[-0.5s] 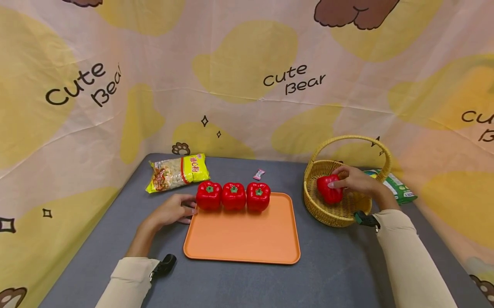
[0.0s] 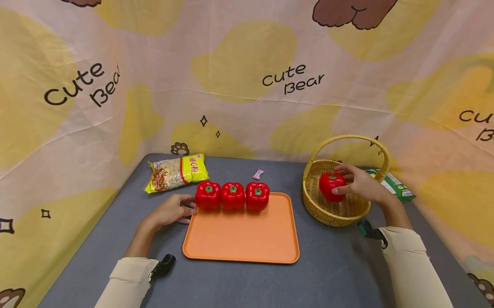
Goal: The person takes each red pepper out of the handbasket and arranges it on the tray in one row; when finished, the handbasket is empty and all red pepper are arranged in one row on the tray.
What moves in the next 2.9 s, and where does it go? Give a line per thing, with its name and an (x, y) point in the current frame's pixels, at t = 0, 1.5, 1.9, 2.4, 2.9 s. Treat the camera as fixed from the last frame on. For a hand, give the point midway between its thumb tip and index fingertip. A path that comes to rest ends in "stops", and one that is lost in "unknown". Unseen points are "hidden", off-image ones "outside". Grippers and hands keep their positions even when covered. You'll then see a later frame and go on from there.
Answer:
red bell pepper: (333, 187) (297, 191) (290, 193) (284, 196) (283, 198)
right hand: (331, 179) (295, 190) (288, 192) (283, 195) (281, 197)

